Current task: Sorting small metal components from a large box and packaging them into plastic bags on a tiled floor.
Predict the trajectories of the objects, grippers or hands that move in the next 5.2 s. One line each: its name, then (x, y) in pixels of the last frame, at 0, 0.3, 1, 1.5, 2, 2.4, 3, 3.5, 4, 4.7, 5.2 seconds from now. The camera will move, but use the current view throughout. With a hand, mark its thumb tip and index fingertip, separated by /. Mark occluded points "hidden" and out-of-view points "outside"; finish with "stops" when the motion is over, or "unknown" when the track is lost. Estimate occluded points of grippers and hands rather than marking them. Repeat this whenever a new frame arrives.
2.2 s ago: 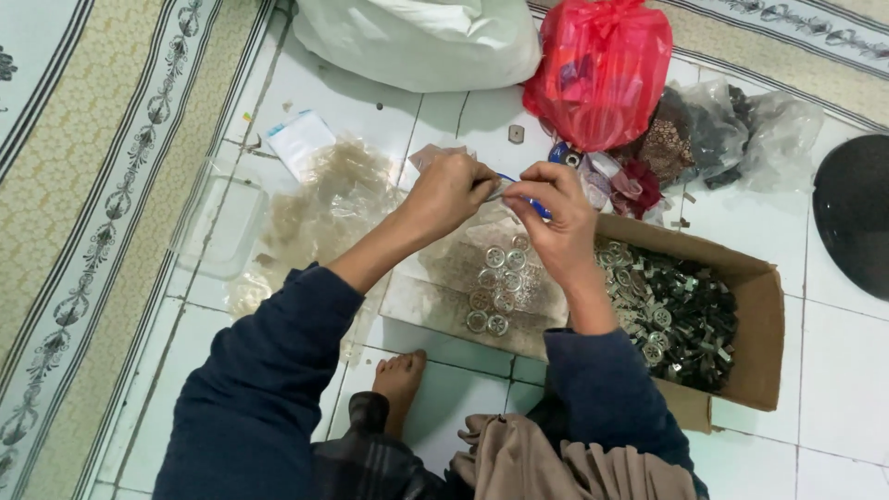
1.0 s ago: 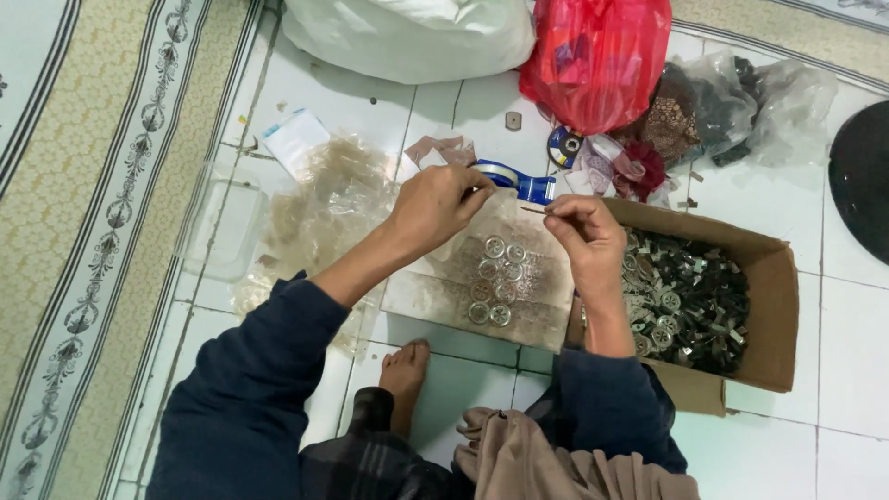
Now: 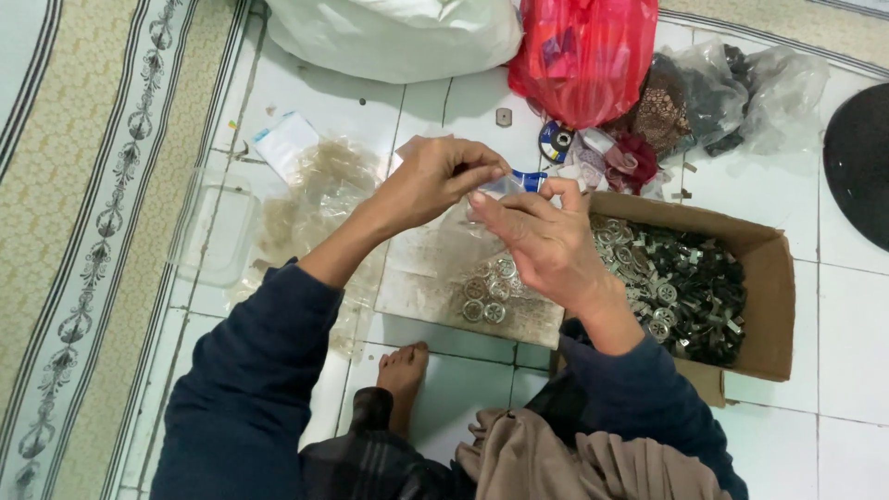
small clear plastic bag: (479, 219) (491, 212) (466, 196) (478, 205) (478, 198) (483, 201) (486, 198) (481, 205) (478, 205) (484, 205) (476, 204)
round silver metal buckle: (484, 245) (484, 245) (485, 244) (513, 195) hidden hidden hidden hidden hidden hidden hidden
round silver metal buckle: (504, 248) (504, 248) (504, 248) (504, 248) (511, 248) (520, 224) hidden hidden hidden hidden hidden
left hand: (494, 172)/(502, 170) (507, 172)/(515, 168) (459, 155)/(464, 154) (473, 162)/(475, 159) (467, 153)/(473, 151) (475, 163)/(482, 157) (469, 151)/(479, 151) (471, 163)/(478, 157) (464, 171)/(467, 167) stops
right hand: (491, 217)/(468, 192) (510, 202)/(495, 180) (483, 249)/(490, 233) (521, 193)/(528, 186) (507, 251)/(517, 237) (528, 227)/(529, 219) (520, 237)/(522, 223) (513, 259)/(516, 248) (528, 192)/(527, 183) (488, 276)/(482, 254) (488, 282)/(484, 259)

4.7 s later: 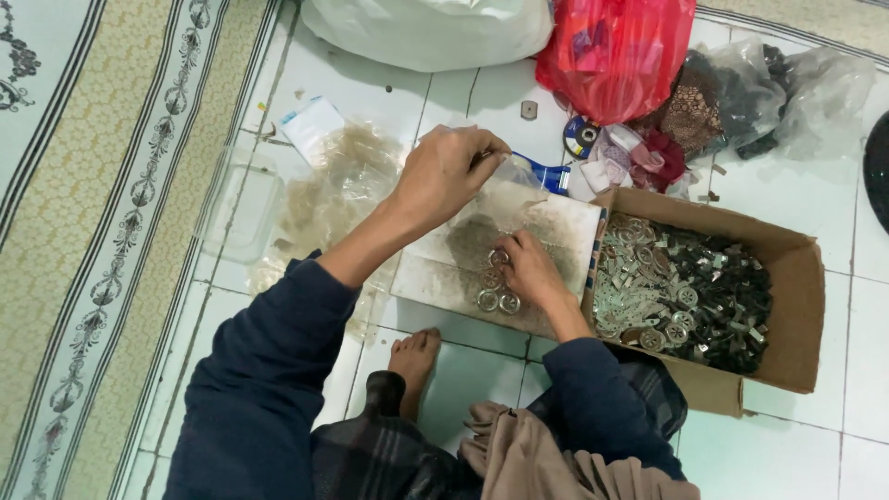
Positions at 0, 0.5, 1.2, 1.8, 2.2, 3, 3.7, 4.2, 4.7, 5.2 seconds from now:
small clear plastic bag: (506, 194) (497, 193) (481, 206) (494, 204) (512, 211) (500, 215) (519, 218) (506, 199) (509, 214) (507, 213)
round silver metal buckle: (499, 257) (497, 257) (515, 191) hidden hidden hidden hidden hidden hidden hidden
round silver metal buckle: (513, 277) (513, 277) (513, 277) (514, 280) (566, 246) hidden hidden hidden hidden hidden
round silver metal buckle: (510, 303) (510, 303) (510, 303) (510, 303) (510, 303) (509, 301) (538, 212) hidden hidden hidden
round bronze metal buckle: (492, 278) (492, 278) (492, 278) (492, 278) (492, 278) (492, 278) (492, 278) (487, 271) (542, 252) hidden
left hand: (494, 155)/(500, 152) (488, 157)/(494, 151) (482, 170)/(484, 162) (490, 162)/(495, 156) (507, 177)/(509, 171) (497, 176)/(503, 172) (519, 182)/(522, 179) (503, 168)/(508, 162) (509, 174)/(514, 167) (502, 169)/(507, 163)
right hand: (502, 267)/(497, 245) (501, 273)/(499, 250) (515, 199)/(527, 179) (514, 294)/(510, 269) (569, 253)/(575, 243) (504, 309)/(505, 286) (568, 210)/(571, 197) (489, 283)/(479, 268) (545, 258)/(552, 247) (567, 234)/(561, 224)

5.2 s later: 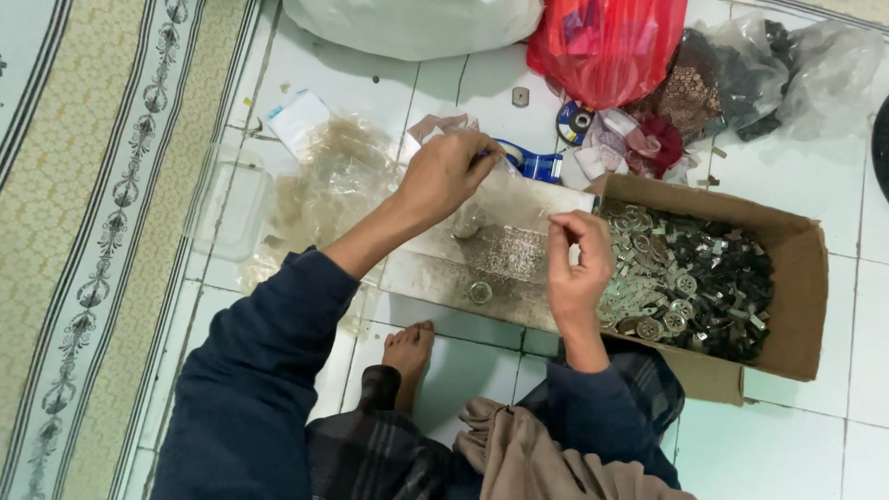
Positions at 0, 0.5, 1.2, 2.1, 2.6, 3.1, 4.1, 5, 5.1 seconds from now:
small clear plastic bag: (497, 203) (476, 191) (487, 202) (487, 196) (514, 183) (487, 267) (525, 185) (528, 210) (545, 175)
round silver metal buckle: (481, 292) (479, 291) (550, 235) hidden hidden hidden hidden hidden hidden
left hand: (491, 159)/(496, 152) (484, 155)/(492, 149) (496, 170)/(502, 165) (499, 167)/(498, 146) (497, 204)/(498, 197) (455, 278)/(458, 273) (486, 173)/(493, 160) (496, 189)/(494, 183) (507, 165)/(507, 162)
right hand: (558, 223)/(551, 213) (475, 304)/(477, 285) (544, 241)/(571, 231) (517, 211)/(520, 206) (540, 195)/(543, 191) (501, 321)/(502, 274) (540, 181)/(537, 171) (548, 208)/(538, 197) (550, 179)/(537, 170)

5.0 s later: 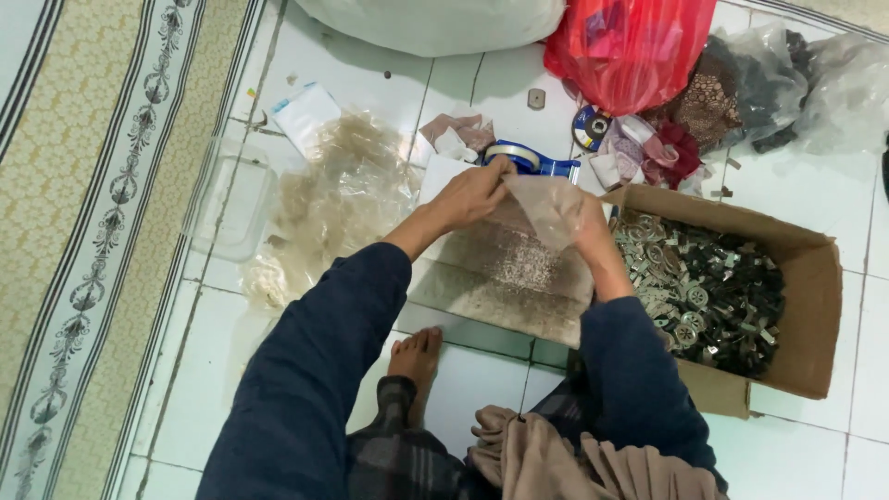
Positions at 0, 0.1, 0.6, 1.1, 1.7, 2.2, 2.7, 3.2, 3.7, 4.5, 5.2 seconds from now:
small clear plastic bag: (539, 206) (557, 171) (540, 156) (550, 157) (519, 246) (527, 252) (524, 254) (534, 257) (513, 255) (505, 257) (511, 253)
left hand: (507, 184)/(505, 177) (519, 159)/(519, 156) (511, 149)/(507, 153) (514, 151)/(513, 150) (498, 260)/(503, 243) (505, 278)/(513, 276) (501, 280)/(511, 278) (505, 285)/(519, 282) (491, 282)/(495, 284) (482, 267)/(469, 256) (490, 298)/(513, 269)
right hand: (559, 204)/(549, 193) (562, 175)/(549, 165) (562, 167)/(551, 170) (559, 160)/(551, 164) (539, 258)/(530, 251) (541, 293)/(536, 286) (542, 308)/(546, 303) (553, 329)/(581, 276) (529, 283)/(539, 267) (526, 277)/(525, 264) (527, 280)/(531, 268)

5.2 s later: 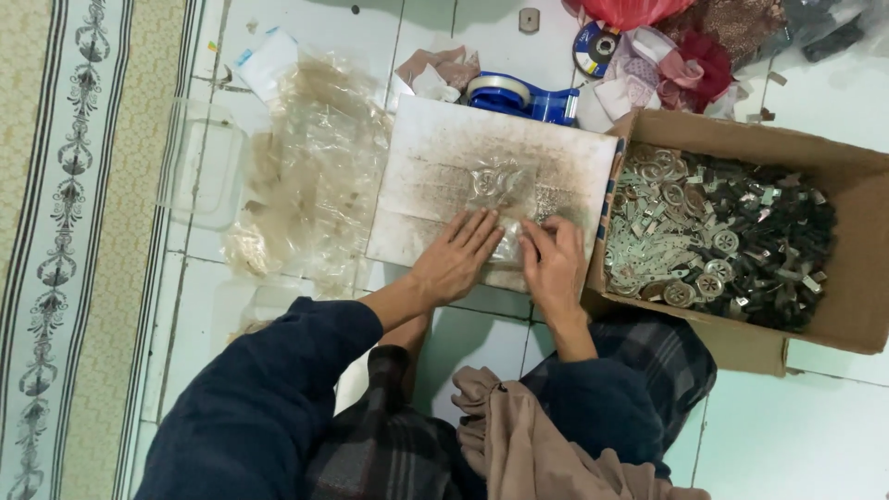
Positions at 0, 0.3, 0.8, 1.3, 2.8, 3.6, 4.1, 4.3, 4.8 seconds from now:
left hand: (481, 257)/(504, 226) (480, 257)/(499, 226) (483, 236)/(485, 234) (479, 215)/(485, 191) (485, 224)/(489, 215) (478, 212)/(490, 208) (497, 246)/(506, 215) (490, 249)/(502, 214) (485, 256)/(503, 219)
right hand: (518, 237)/(522, 223) (499, 268)/(501, 240) (529, 236)/(530, 231) (529, 220)/(529, 214) (531, 222)/(532, 217) (522, 224)/(535, 227) (525, 215)/(540, 219) (526, 215)/(538, 219) (565, 109)/(558, 96)

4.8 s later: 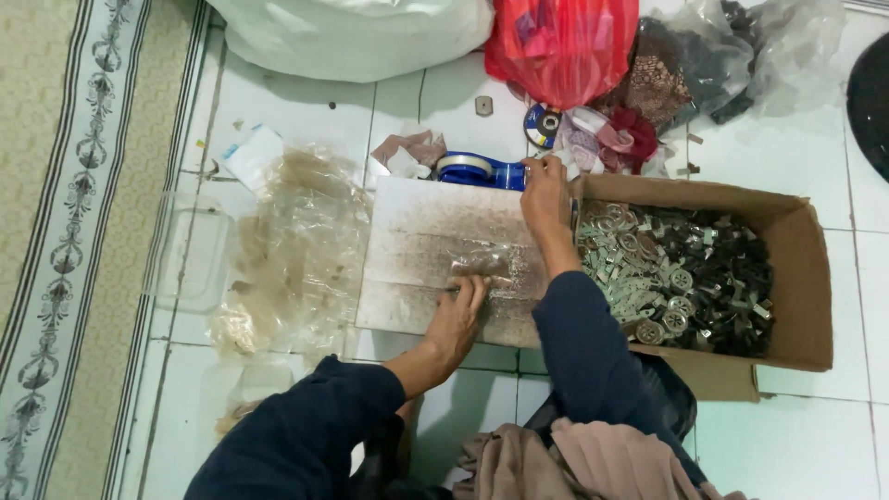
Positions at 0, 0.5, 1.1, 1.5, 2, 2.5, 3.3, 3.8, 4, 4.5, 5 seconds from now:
strip of clear tape: hidden hidden hidden hidden hidden (549, 177) (557, 175) (556, 173) (556, 168) (500, 269) hidden
right hand: (530, 173)/(523, 163) (522, 176)/(526, 178) (543, 177)/(544, 153) (559, 174)/(576, 140) (558, 163)/(571, 134) (564, 192)/(565, 164) (558, 180)/(561, 173) (568, 170)/(567, 174) (565, 165)/(567, 164) (504, 273)/(511, 266) (499, 268)/(504, 261)

